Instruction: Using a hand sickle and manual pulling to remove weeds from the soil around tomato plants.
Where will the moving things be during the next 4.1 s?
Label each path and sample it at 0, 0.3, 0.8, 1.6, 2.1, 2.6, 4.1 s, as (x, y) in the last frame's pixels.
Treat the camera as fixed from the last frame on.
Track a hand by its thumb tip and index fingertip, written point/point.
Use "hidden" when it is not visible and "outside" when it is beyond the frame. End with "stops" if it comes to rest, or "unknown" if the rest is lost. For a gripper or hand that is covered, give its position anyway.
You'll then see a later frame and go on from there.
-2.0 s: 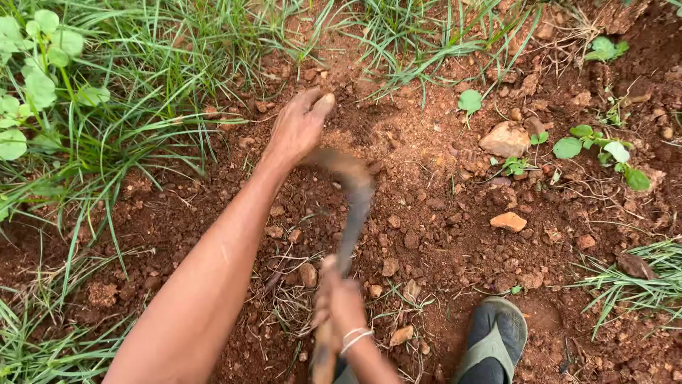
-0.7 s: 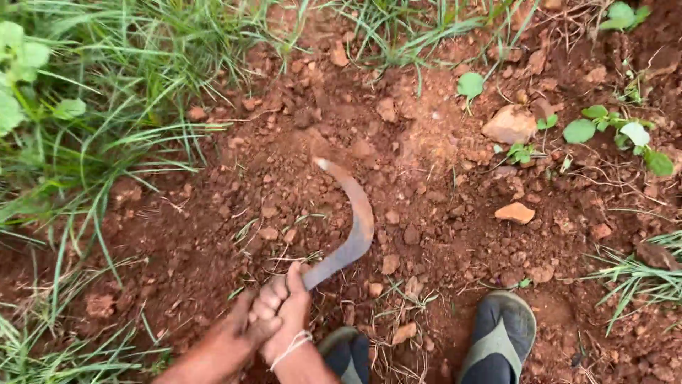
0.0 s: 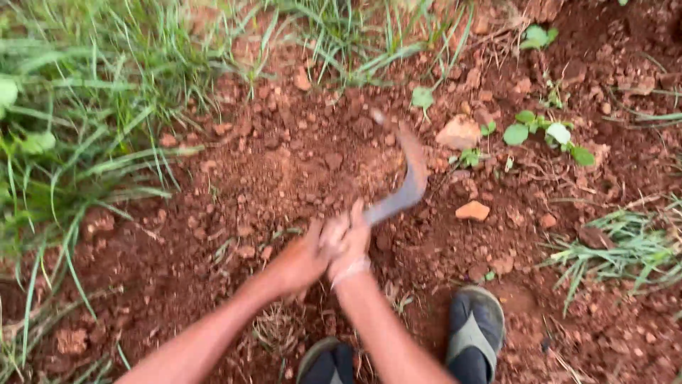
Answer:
curved sickle with wooden handle: (396, 202) (405, 226) (378, 258) (491, 169) outside (518, 142) (516, 143)
fist-sized reddish stone: (458, 133) (458, 133) (458, 133) (520, 108) (468, 119) (428, 128) (428, 128)
left hand: (337, 246)/(321, 228) (349, 267)/(327, 247) (300, 306)/(282, 276) (435, 197)/(410, 175) (459, 152)/(452, 152) (397, 72)/(385, 79) (440, 49)/(439, 58)
right hand: (365, 200)/(351, 222) (374, 225)/(352, 241) (331, 260)/(320, 286) (455, 167)/(445, 186) outside (500, 156)/(488, 182) (484, 177)/(486, 203)

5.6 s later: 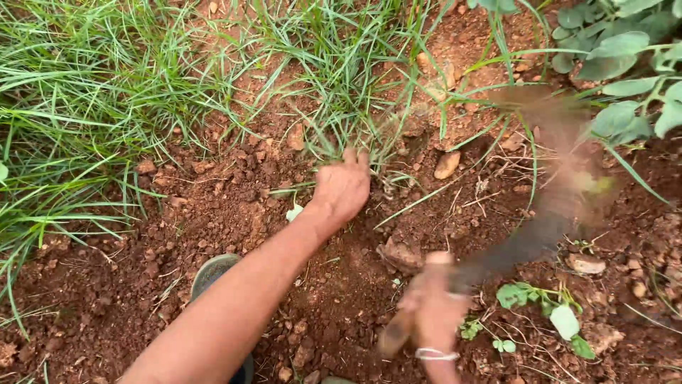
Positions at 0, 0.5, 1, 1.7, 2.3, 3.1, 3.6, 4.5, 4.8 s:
curved sickle with wooden handle: (511, 252) (419, 269) (405, 228) (467, 213) (536, 197) (495, 209) (396, 193) (348, 187) (509, 250)
bunch of grassy weeds: (357, 155) (356, 180) (343, 158) (354, 170) (309, 170) (392, 165) (354, 95) (286, 141) (327, 127)
left hand: (357, 170)/(360, 156) (348, 188)/(350, 189) (332, 162)/(330, 162) (321, 182)/(330, 173) (288, 161)/(289, 144) (384, 181)/(394, 169) (357, 114)/(360, 95) (277, 140)/(277, 134) (320, 128)/(329, 112)
right hand: (459, 273)/(436, 289) (380, 299)/(381, 325) (381, 265)/(376, 292) unknown

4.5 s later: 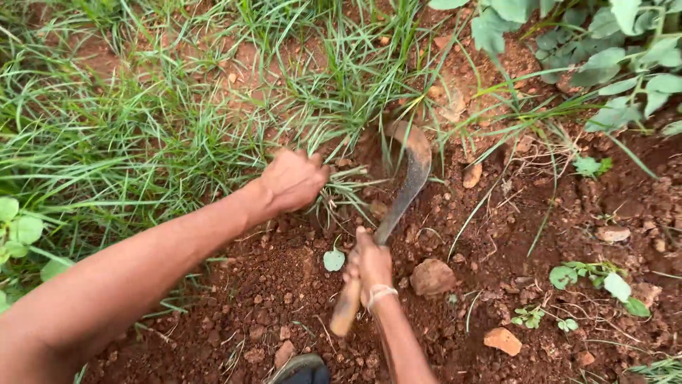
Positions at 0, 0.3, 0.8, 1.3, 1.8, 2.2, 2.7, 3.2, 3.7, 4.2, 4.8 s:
curved sickle with wooden handle: (397, 208) (573, 239) (405, 203) (556, 277) (537, 277) (434, 236) (411, 245) (434, 247) (437, 245) (437, 246) (526, 250)
bunch of grassy weeds: (328, 176) (363, 158) (366, 132) (324, 170) (311, 168) (312, 152) (335, 167) (370, 128) (377, 133) (373, 131) (340, 173)
left hand: (321, 177)/(318, 172) (358, 159)/(363, 143) (361, 133)/(354, 139) (310, 162)/(303, 170) (302, 173)/(301, 175) (299, 154)/(295, 159) (329, 167)/(323, 161) (362, 128)/(349, 137) (377, 121)/(370, 113) (373, 124)/(363, 134) (319, 164)/(323, 165)
right hand: (365, 230)/(360, 251) (441, 225)/(429, 250) (365, 234)/(371, 258) (448, 230)/(427, 245) (444, 231)/(428, 254) (388, 246)/(384, 272) (362, 256)/(365, 282) (386, 267)/(391, 294) (392, 265)/(397, 295) (393, 265)/(396, 294) (441, 246)/(429, 275)

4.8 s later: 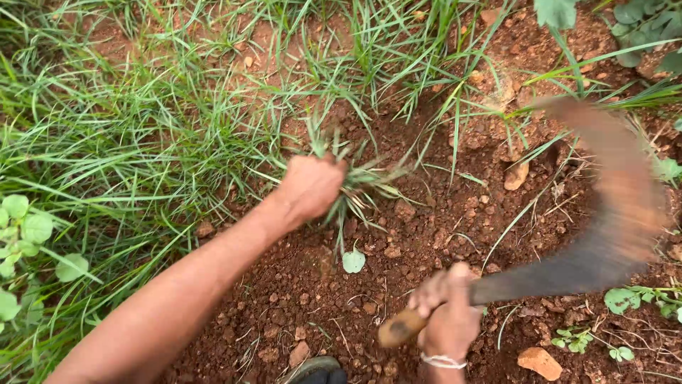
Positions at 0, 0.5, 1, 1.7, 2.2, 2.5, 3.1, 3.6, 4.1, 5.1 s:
curved sickle with wooden handle: (549, 274) (423, 236) (348, 261) (390, 226) (373, 173) (512, 149) (467, 158) (385, 217) (487, 210) (502, 225)
bunch of grassy weeds: (346, 181) (304, 169) (300, 151) (300, 161) (295, 163) (296, 171) (278, 156) (276, 161) (326, 132) (348, 112)
left hand: (324, 173)/(329, 173) (291, 160)/(293, 151) (283, 161)/(282, 146) (288, 168)/(287, 157) (283, 171)/(284, 172) (276, 179)/(278, 178) (259, 172)/(260, 172) (264, 168)/(263, 165) (320, 120)/(315, 116) (341, 114)/(331, 124)
right hand: (453, 265)/(439, 296) (374, 247)/(368, 280) (325, 286)/(328, 311) (376, 237)/(378, 266) (358, 201)/(361, 223) (424, 184)/(418, 215) (406, 198)/(401, 233) (361, 249)/(368, 267) (420, 243)/(429, 275) (439, 252)/(442, 285)

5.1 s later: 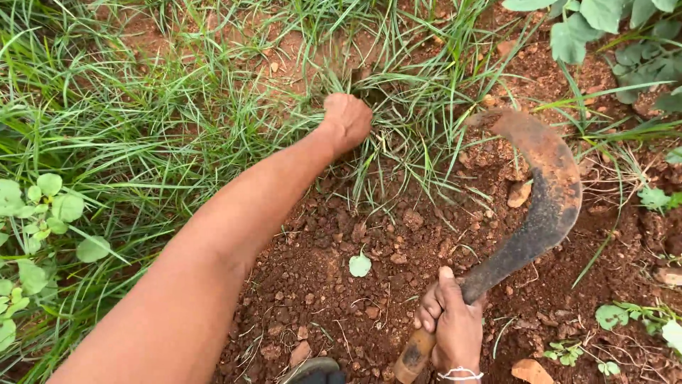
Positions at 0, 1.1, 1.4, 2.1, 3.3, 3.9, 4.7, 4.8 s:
curved sickle with wooden handle: (514, 252) (501, 235) (536, 248) (570, 231) (539, 275) (584, 268) (587, 268) (583, 265)
bunch of grassy weeds: (364, 119) (400, 89) (404, 160) (313, 76) (439, 126) (488, 135) (479, 131) (482, 129)
left hand: (358, 121)/(347, 130) (393, 83)/(385, 82) (377, 143)/(385, 137) (306, 86)/(308, 68) (427, 126)/(422, 125) (488, 114)/(499, 87) (474, 114)/(475, 102) (477, 116)/(470, 114)
right hand: (447, 271)/(447, 305) (440, 252)/(442, 287) (462, 260)/(461, 297) (509, 255)/(509, 283) (470, 287)/(465, 319) (503, 270)/(495, 310) (499, 269)/(490, 308) (498, 268)/(489, 306)

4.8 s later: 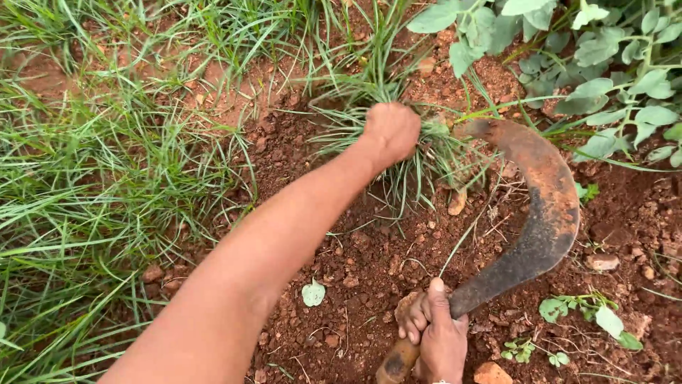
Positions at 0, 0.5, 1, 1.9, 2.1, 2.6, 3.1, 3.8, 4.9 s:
curved sickle with wooden handle: (511, 268) (515, 276) (514, 271) (410, 223) (408, 221) (424, 243) (473, 301) (558, 342) (488, 317)
bunch of grassy weeds: (410, 144) (398, 187) (404, 135) (386, 105) (385, 115) (348, 239) (412, 235) (472, 185) (387, 241)
left hand: (403, 133)/(397, 131) (367, 164)/(376, 160) (395, 121)/(394, 111) (394, 80)/(390, 88) (379, 93)/(373, 102) (343, 219)/(331, 219) (406, 231)/(407, 224) (482, 164)/(479, 150) (390, 219)/(390, 211)
right hand: (440, 282)/(437, 322) (439, 285)/(434, 324) (443, 281)/(440, 318) (391, 252)/(383, 285) (391, 255)/(382, 285) (405, 275)/(403, 308) (439, 327)/(432, 360) (492, 349)/outside (440, 337)/(443, 371)

